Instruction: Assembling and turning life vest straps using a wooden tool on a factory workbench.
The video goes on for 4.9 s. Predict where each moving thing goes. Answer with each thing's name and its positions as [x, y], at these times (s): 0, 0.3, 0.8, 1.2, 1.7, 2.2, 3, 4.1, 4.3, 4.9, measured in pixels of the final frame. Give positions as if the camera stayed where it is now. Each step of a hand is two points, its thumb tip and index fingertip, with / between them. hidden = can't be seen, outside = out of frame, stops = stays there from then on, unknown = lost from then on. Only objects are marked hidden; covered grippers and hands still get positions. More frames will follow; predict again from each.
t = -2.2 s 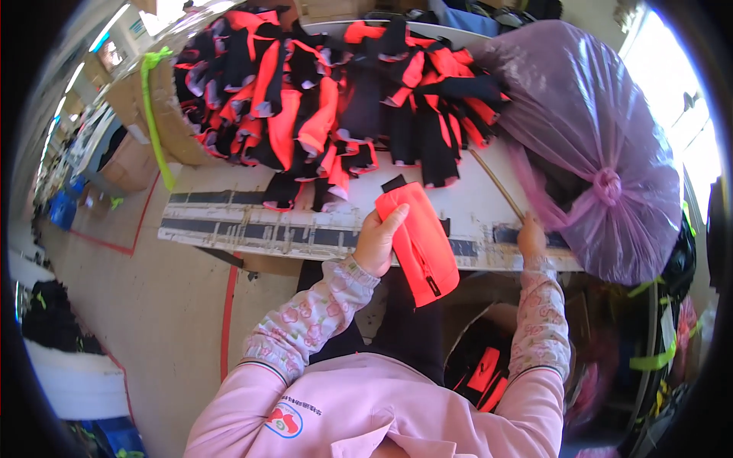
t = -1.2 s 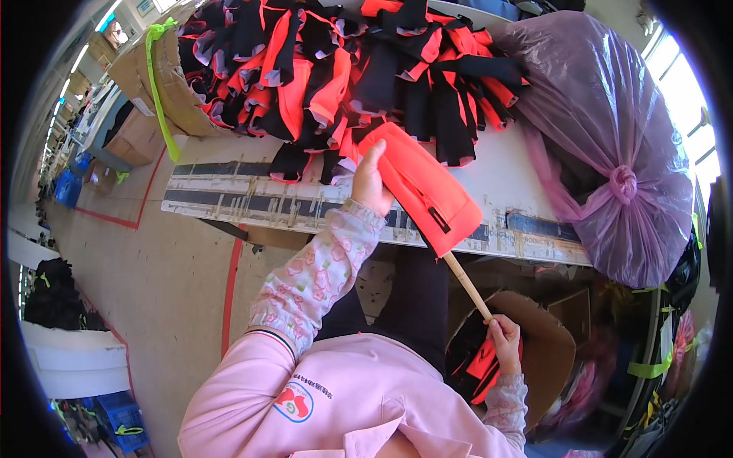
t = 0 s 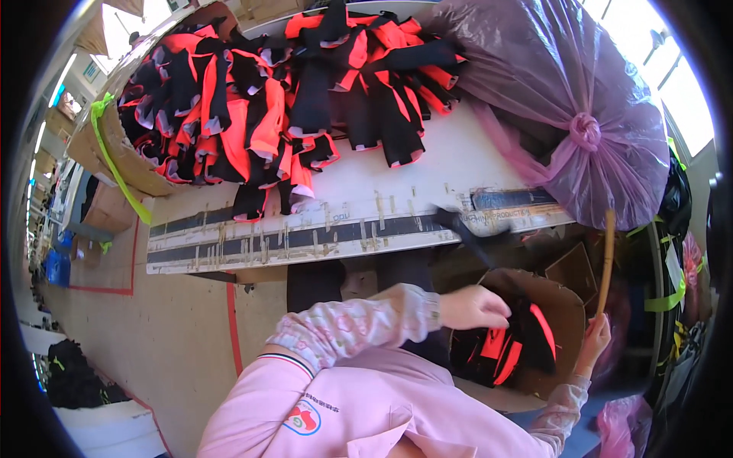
wooden stick: [606, 266] [506, 190] [472, 166] [472, 166] [472, 166] [472, 166] [466, 158] [417, 270] [413, 269] [418, 275]
black and orange pouch strap: [397, 132] [397, 130] [399, 185] [383, 213] [377, 215] [375, 234] [397, 218] [390, 223] [389, 222] [406, 222]
left hand: [498, 296]/[499, 288] [398, 171]/[383, 169] [388, 229]/[383, 226] [377, 256]/[385, 261] [377, 249]/[391, 254] [385, 253]/[397, 255] [398, 253]/[410, 253] [414, 266]/[418, 266] [415, 264]/[418, 263] [405, 260]/[414, 263]
right hand: [602, 316]/[590, 324] [533, 236]/[532, 240] [415, 224]/[415, 189] [406, 253]/[399, 219] [401, 257]/[394, 222] [359, 211]/[379, 174] [494, 195]/[493, 188] [421, 276]/[416, 289] [416, 273]/[412, 286] [416, 281]/[409, 292]

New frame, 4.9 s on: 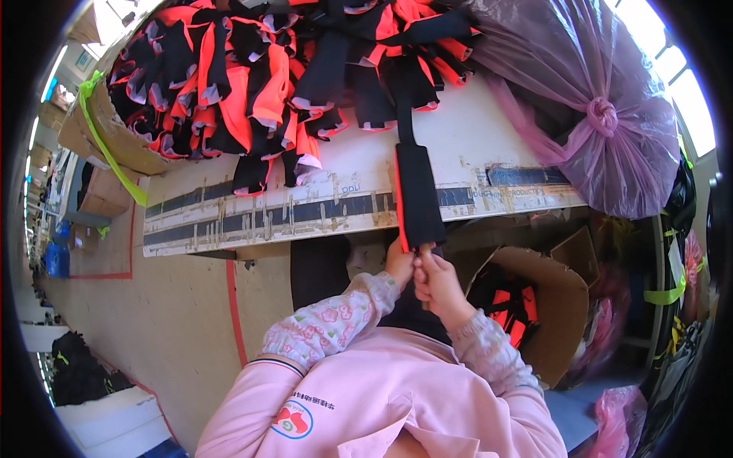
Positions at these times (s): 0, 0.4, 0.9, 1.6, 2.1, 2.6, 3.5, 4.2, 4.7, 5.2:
wooden stick: [426, 251] [423, 256] [482, 176] [484, 144] stops
black and orange pouch strap: [418, 196] [411, 192] [383, 180] [376, 193] [375, 205] [383, 188] [391, 175] [414, 185] [413, 186] [407, 183]
dark grey foam pad: hidden hidden hidden hidden hidden [515, 105] [486, 157] [419, 236] hidden hidden
left hand: [413, 236]/[422, 238] [411, 232]/[420, 238] [389, 219]/[398, 223] [383, 238]/[394, 249] [385, 248]/[392, 259] [387, 233]/[398, 243] [393, 212]/[408, 218] [430, 234]/[434, 225] [417, 236]/[425, 234] [412, 236]/[417, 237]
right hand: [426, 258]/[419, 269] [422, 277]/[414, 288] [512, 227]/[518, 225] [477, 76]/[474, 72] [472, 65]/[467, 61] [530, 129]/[528, 132] [545, 179]/[545, 164] [443, 249]/[435, 224] [420, 243]/[420, 239] [407, 254]/[417, 257]

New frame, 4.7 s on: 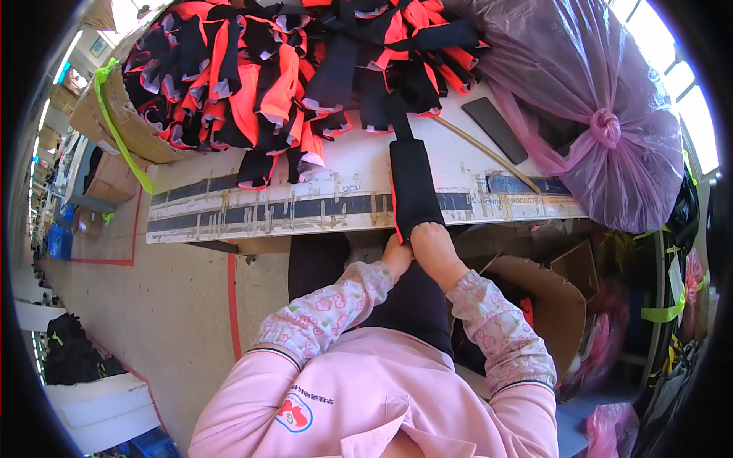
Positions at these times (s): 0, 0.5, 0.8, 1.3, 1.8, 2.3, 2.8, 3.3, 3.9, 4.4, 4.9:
wooden stick: [487, 151] [487, 151] [487, 151] [487, 151] [487, 151] [487, 151] [487, 151] [487, 151] [487, 151] [480, 150] [451, 242]
black and orange pouch strap: [415, 188] [409, 185] [409, 187] [405, 185] [408, 182] [403, 181] [394, 202] [402, 187] [414, 208] [391, 185] [361, 153]
left hand: [415, 238]/[424, 236] [411, 237]/[416, 239] [404, 233]/[410, 233] [403, 231]/[411, 238] [401, 227]/[404, 224] [392, 222]/[399, 231] [398, 233]/[400, 244] [400, 235]/[404, 245] [399, 179]/[412, 177] [376, 162]/[384, 155] [313, 128]/[329, 121]
right hand: [418, 244]/[419, 240] [405, 255]/[415, 259] [401, 242]/[407, 247] [401, 239]/[400, 238] [407, 241]/[401, 213] [401, 236]/[403, 209] [372, 160]/[395, 132] [418, 255]/[419, 229] [452, 251]/[447, 243] [527, 190]/[528, 184] [506, 278]/[504, 285]

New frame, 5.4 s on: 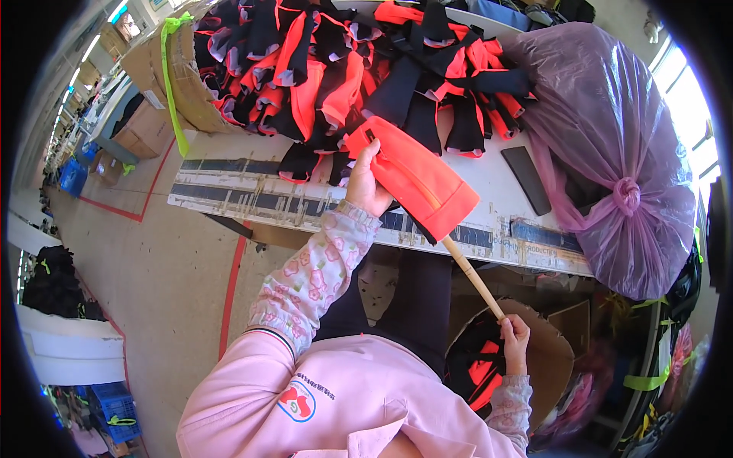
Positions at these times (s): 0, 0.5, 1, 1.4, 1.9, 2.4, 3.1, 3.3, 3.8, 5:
wooden stick: [470, 273] [473, 283] [477, 292] [630, 310] [512, 205] [532, 208] stops
black and orange pouch strap: [425, 194] [441, 215] [445, 219] [529, 356] hidden hidden hidden hidden hidden hidden
black and orange pouch strap: [498, 82] [498, 82] [498, 82] [498, 82] [498, 82] [498, 82] [499, 75] [506, 149] [439, 220] [435, 219]
black and orange pouch strap: [421, 121] [421, 121] [421, 121] [421, 121] [416, 125] [427, 155] [425, 157] [420, 134] [430, 134] [430, 134]
right hand: [506, 319]/[501, 325] [485, 300]/[485, 301] [495, 311]/[488, 319] [603, 361]/[588, 365] [534, 253]/[532, 259] [485, 195]/[491, 181] [489, 75]/[492, 70] [508, 56]/[512, 56] [465, 177]/[474, 174] [442, 264]/[447, 242]

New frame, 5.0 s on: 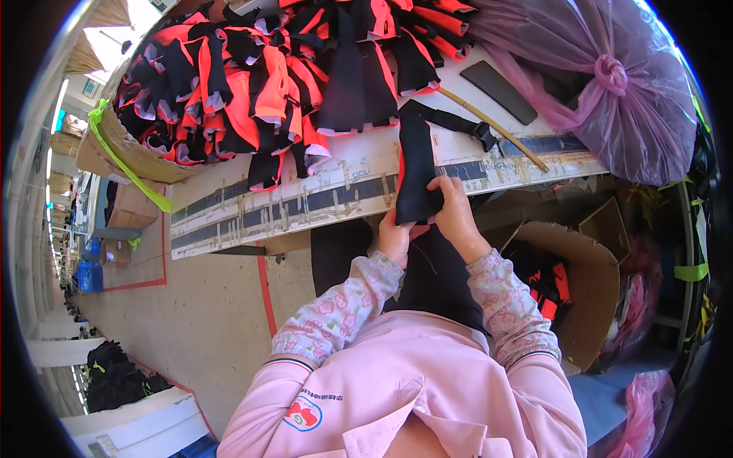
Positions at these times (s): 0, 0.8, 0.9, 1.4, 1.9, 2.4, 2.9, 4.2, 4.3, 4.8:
wooden stick: [495, 127] [495, 127] [495, 127] [481, 115] [477, 232] [460, 260] [422, 230] [465, 250] [472, 247] [486, 112]
black and orange pouch strap: [416, 169] [415, 169] [417, 169] [422, 168] [425, 170] [432, 175] [424, 170] [411, 154] [394, 146] [414, 152]
left hand: [416, 215]/[414, 205] [424, 208]/[436, 207] [426, 208]/[438, 207] [422, 203]/[438, 206] [429, 206]/[444, 209] [435, 211]/[446, 210] [441, 221]/[446, 214] [421, 197]/[430, 199] [416, 186]/[426, 188] [423, 198]/[433, 206]
right hand: [440, 213]/[436, 188] [395, 176]/[407, 139] [400, 175]/[407, 141] [526, 161]/[525, 155] [526, 294]/[520, 288] [494, 295]/[489, 308] [448, 233]/[443, 248] [489, 293]/[493, 296] [510, 288]/[514, 289] [509, 110]/[516, 102]

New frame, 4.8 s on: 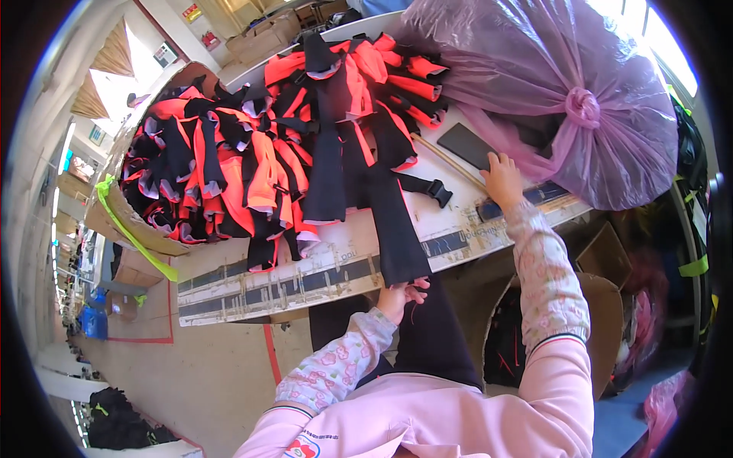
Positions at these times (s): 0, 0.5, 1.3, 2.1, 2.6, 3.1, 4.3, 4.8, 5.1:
black and orange pouch strap: [396, 229] [394, 222] [401, 218] [411, 240] [413, 239] [413, 241] [404, 244] [405, 237] [395, 238]
dark grey foam pad: [470, 148] [473, 133] [417, 302] hidden hidden hidden hidden hidden hidden
left hand: [407, 273]/[419, 277] [405, 265]/[418, 267] [420, 264]/[436, 261] [433, 286]/[437, 279] [427, 286]/[432, 285] [426, 293]/[428, 291] [425, 273]/[430, 274] [417, 275]/[418, 274] [398, 274]/[411, 280]
right hand: [484, 170]/[491, 160] [500, 162]/[497, 152] [459, 347]/[427, 322] [429, 291]/[429, 285] [423, 293]/[425, 295] [425, 294]/[431, 298] [423, 302]/[409, 291] [424, 279]/[416, 273] [422, 286]/[411, 279]

